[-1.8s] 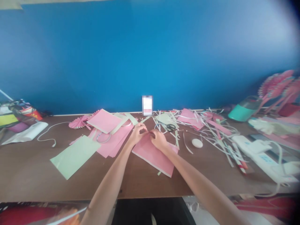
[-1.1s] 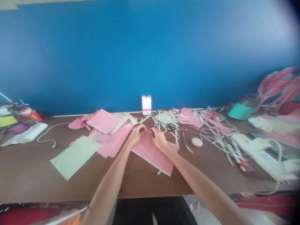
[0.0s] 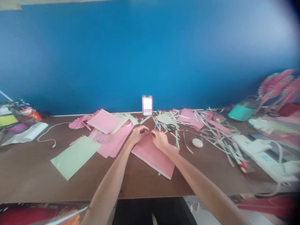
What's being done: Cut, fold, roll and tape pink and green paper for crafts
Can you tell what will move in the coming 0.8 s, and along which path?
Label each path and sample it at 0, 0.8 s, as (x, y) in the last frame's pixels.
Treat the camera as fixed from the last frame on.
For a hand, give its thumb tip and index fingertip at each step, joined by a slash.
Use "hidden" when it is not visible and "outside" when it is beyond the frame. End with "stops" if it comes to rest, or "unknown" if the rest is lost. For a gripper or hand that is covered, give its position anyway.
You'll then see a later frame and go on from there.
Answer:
pink paper sheet with pale taped edge: (155, 154) (152, 145)
left hand: (149, 132)/(149, 130) (140, 127)/(139, 127)
right hand: (151, 134)/(150, 136) (164, 132)/(167, 135)

